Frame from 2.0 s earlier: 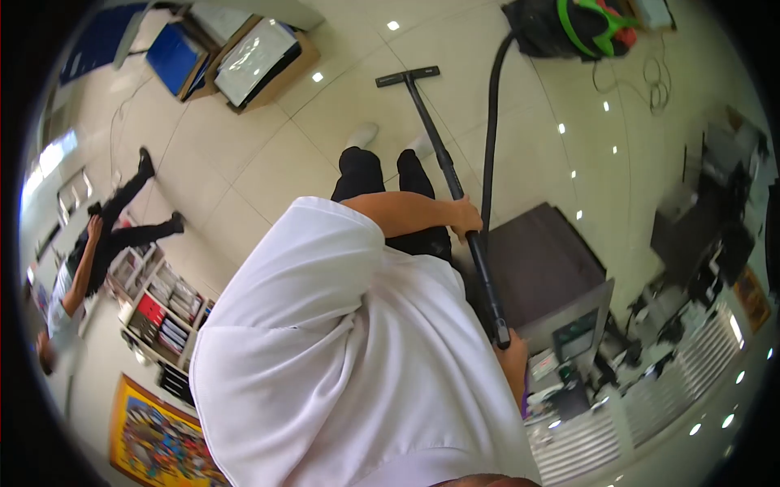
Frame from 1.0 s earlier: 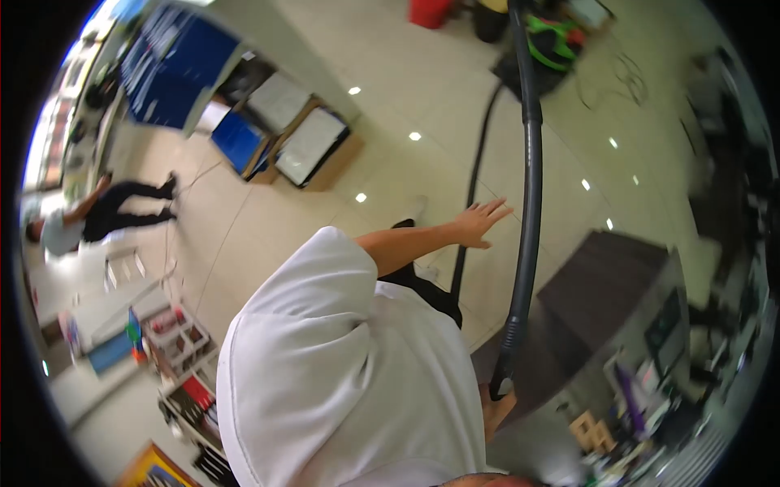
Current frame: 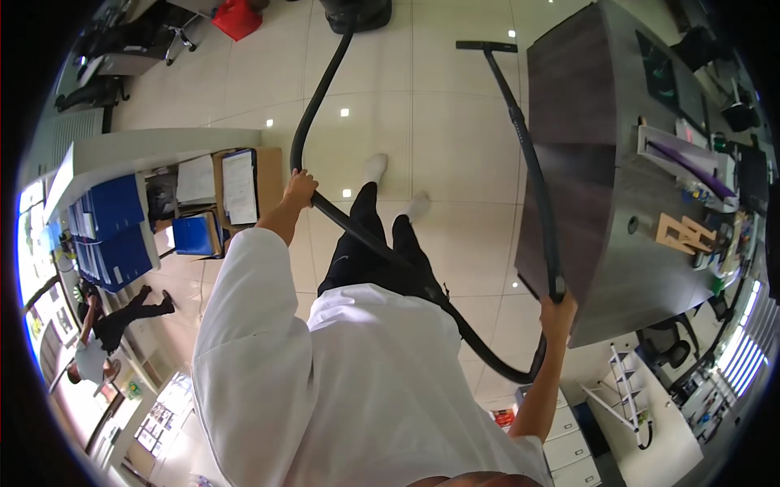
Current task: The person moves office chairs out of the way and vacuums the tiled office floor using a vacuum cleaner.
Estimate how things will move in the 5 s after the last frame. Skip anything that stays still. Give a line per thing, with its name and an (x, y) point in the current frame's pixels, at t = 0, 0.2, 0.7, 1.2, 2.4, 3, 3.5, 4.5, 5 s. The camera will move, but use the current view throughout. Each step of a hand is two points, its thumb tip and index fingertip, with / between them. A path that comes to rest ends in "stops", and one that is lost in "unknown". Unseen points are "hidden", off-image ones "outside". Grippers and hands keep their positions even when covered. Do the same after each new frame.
black vacuum wand with floor nozzle: (528, 149) (509, 160) (473, 166) (448, 120) (414, 248) (414, 210) (412, 220) (435, 331) (477, 268)
black and green canister vacuum cleaner: (357, 12) (351, 26) (302, 82) (287, 124) stops
left hand: (310, 207)/(313, 190) (303, 241)/(301, 226) (294, 265)/(291, 248) (345, 220)/(353, 205) (400, 274)/(420, 255) (410, 227)/(423, 219) (410, 254)/(420, 250) (428, 363)/(434, 363) (475, 292)/(481, 291)
right hand: (546, 296)/(552, 296) (537, 283)/(543, 280) (493, 296)/(500, 295) (448, 214)/(457, 213) (408, 365)/(417, 362) (413, 317)/(426, 309) (405, 346)/(416, 342) (417, 433)/(420, 433) (467, 373)/(472, 372)

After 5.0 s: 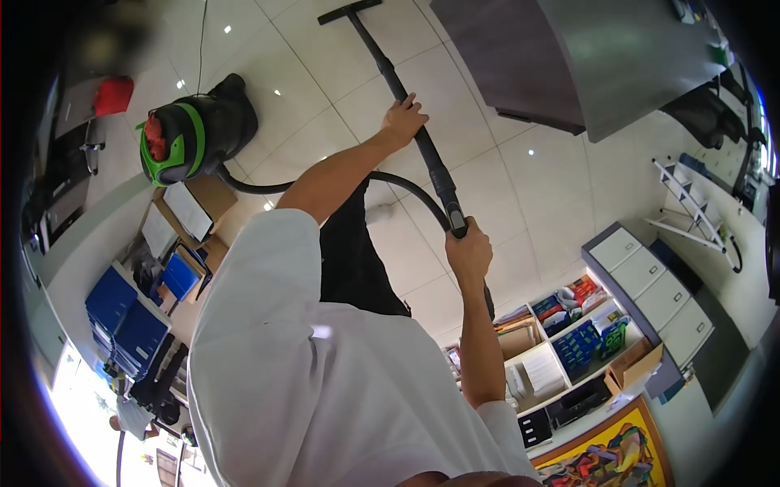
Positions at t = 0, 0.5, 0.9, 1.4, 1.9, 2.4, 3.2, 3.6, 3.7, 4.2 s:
black vacuum wand with floor nozzle: (406, 106) (463, 177) (468, 144) (464, 182) (438, 193) (398, 210) (362, 160) (357, 131) stops
left hand: (414, 130)/(423, 125) (487, 221)/(490, 218) (502, 186)/(505, 182) (496, 231)/(503, 226) (465, 241)/(470, 235) (410, 241)/(415, 229) (337, 309)/(328, 306) (273, 280)/(263, 274) (227, 248)/(215, 241) (169, 187)/(161, 169)
right hand: (455, 235)/(465, 230) (507, 325)/(514, 321) (539, 282)/(543, 276) (535, 321)/(540, 313) (521, 327)/(526, 317) (502, 304)/(503, 293) (480, 184)/(485, 173) (467, 179)/(470, 165) (464, 194)/(467, 185) (404, 203)/(410, 202)

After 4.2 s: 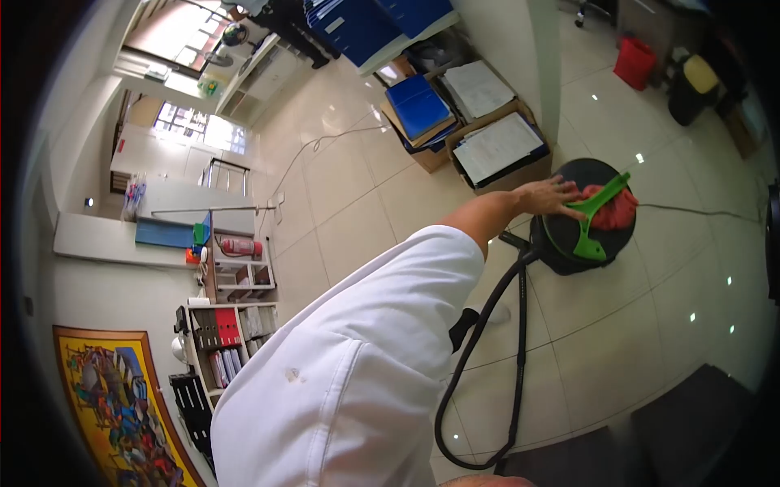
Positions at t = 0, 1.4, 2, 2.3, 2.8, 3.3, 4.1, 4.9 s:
left hand: (557, 211)/(585, 217) (547, 203)/(579, 208) (545, 229)/(585, 211) (499, 310)/(502, 276) (695, 312)/(691, 305) (675, 294)/(666, 291) (760, 266)/(754, 265) (719, 371)/(718, 355)
right hand: (451, 444)/(451, 445) (425, 464)/(424, 461) (453, 482)/(451, 478) (496, 459)/(491, 455) (684, 450)/(682, 446) (676, 441)/(671, 438) (721, 397)/(715, 393) (625, 359)/(624, 350)

